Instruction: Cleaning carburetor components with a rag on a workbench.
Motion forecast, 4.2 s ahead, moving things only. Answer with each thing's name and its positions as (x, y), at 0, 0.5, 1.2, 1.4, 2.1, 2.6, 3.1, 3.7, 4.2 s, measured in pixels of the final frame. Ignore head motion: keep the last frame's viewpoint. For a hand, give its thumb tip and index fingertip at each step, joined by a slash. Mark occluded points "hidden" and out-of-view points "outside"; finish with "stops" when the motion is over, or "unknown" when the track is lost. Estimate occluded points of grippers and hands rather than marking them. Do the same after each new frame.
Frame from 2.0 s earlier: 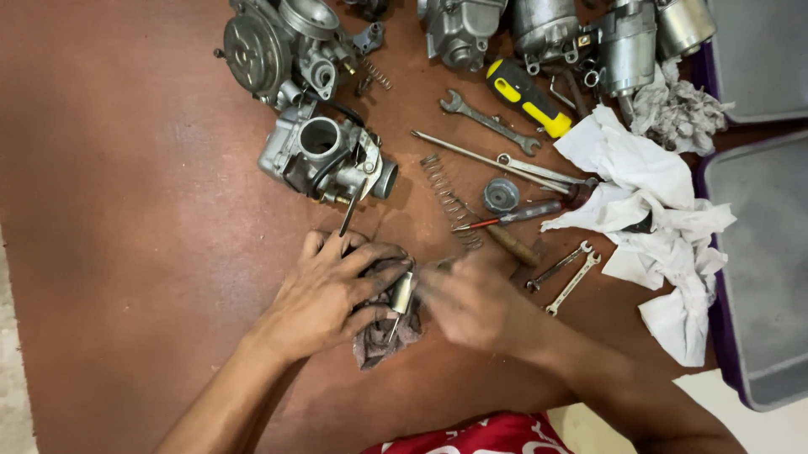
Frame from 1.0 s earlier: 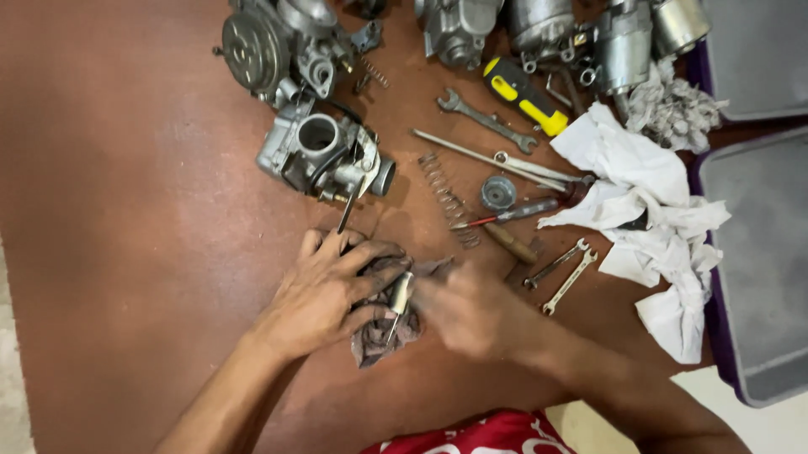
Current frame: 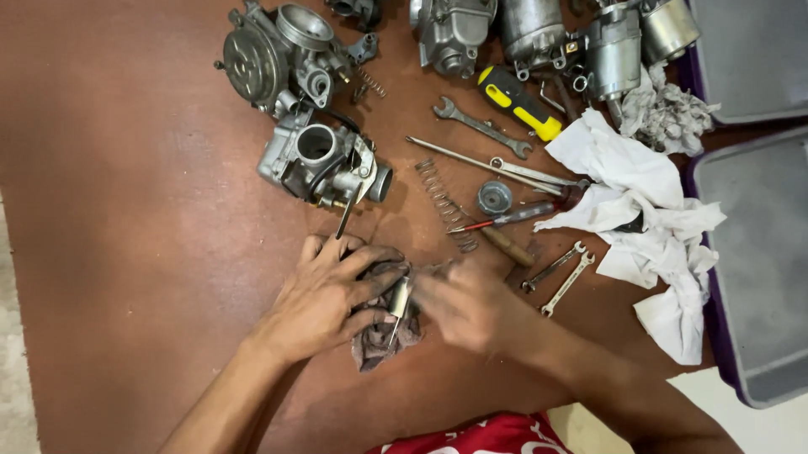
right hand: (422, 294)/(408, 288) (433, 292)/(413, 279) (429, 297)/(414, 292) (431, 309)/(412, 298) (436, 290)/(421, 285) (426, 313)/(419, 310) (423, 315)/(420, 311) (431, 332)/(412, 317) (418, 320)/(407, 315)

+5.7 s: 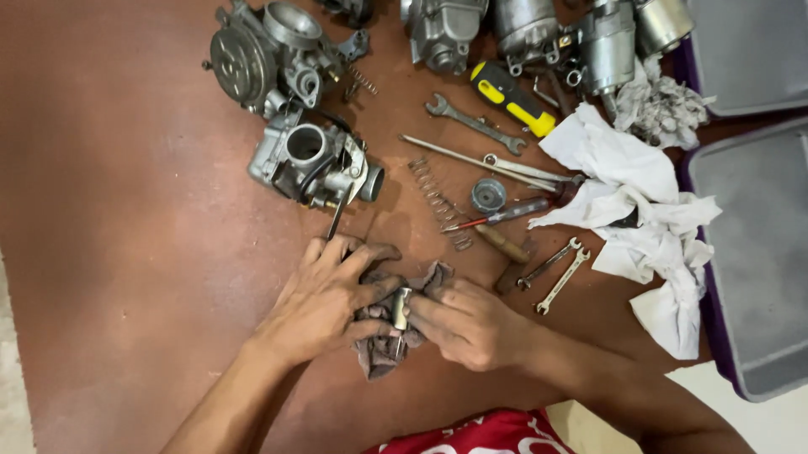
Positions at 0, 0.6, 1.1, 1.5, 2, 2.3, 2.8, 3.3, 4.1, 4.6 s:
metal carburetor slide with needle: (401, 309) (401, 308) (405, 309) (401, 303) (395, 306) (398, 304) (401, 298) stops
dirty gray rag: (383, 346) (381, 346) (381, 345) (390, 346) (396, 342) stops
left hand: (390, 332)/(393, 289) (388, 329)/(393, 287) (390, 333)/(391, 289) (396, 329)/(387, 280) (394, 331)/(378, 282) (395, 329)/(389, 278) (397, 327)/(393, 270) (398, 323)/(384, 271) (396, 320)/(382, 266) (388, 316)/(394, 263)
right hand: (428, 337)/(406, 311) (417, 312)/(413, 285) (432, 308)/(416, 295) (432, 293)/(424, 288) (413, 297)/(406, 291) (412, 291)/(404, 286) (426, 312)/(411, 298) (418, 317)/(408, 300) (422, 316)/(415, 291) (418, 304)/(409, 282)

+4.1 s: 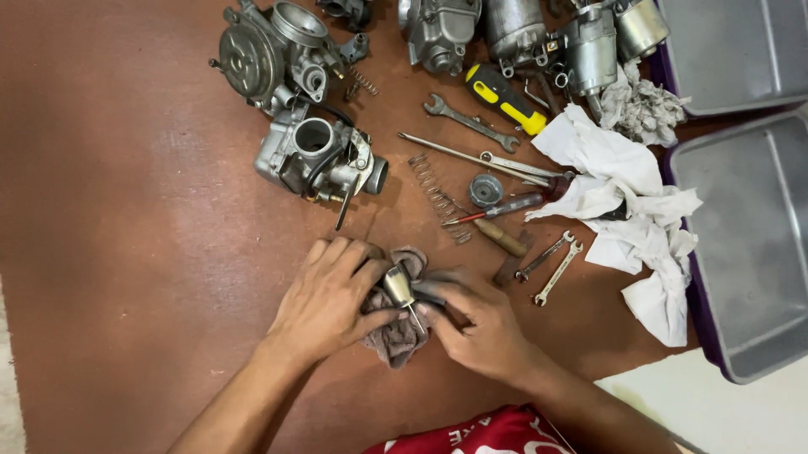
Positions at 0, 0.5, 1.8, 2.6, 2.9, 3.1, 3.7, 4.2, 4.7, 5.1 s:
right hand: (424, 310)/(417, 286) (420, 299)/(412, 276) (420, 291)/(412, 268) (420, 290)/(410, 264) (424, 290)/(414, 265) (424, 284)/(413, 263) (422, 294)/(416, 272) (424, 295)/(417, 272) (424, 291)/(416, 267) (424, 289)/(414, 266)

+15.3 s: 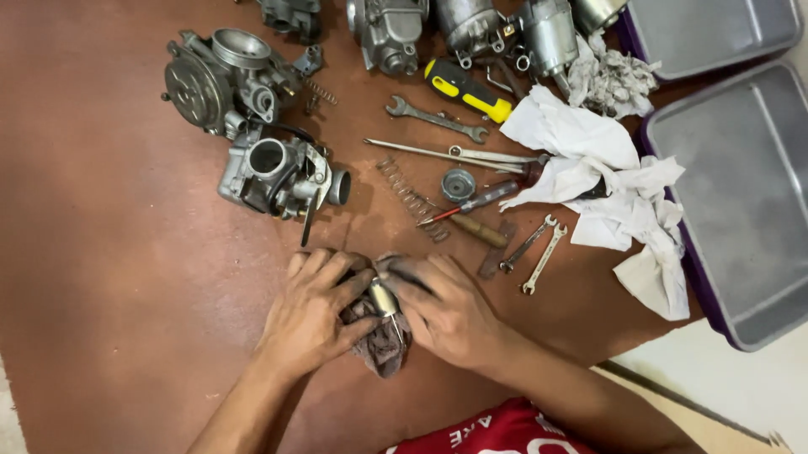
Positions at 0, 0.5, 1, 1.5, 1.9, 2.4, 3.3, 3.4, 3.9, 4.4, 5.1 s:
right hand: (400, 296)/(381, 273) (404, 302)/(385, 283) (410, 317)/(394, 298) (415, 300)/(395, 279) (397, 328)/(380, 321) (397, 324)/(381, 320) (414, 301)/(394, 295) (416, 299)/(395, 293) (407, 325)/(391, 311) (408, 335)/(392, 328) (408, 321)/(391, 312)

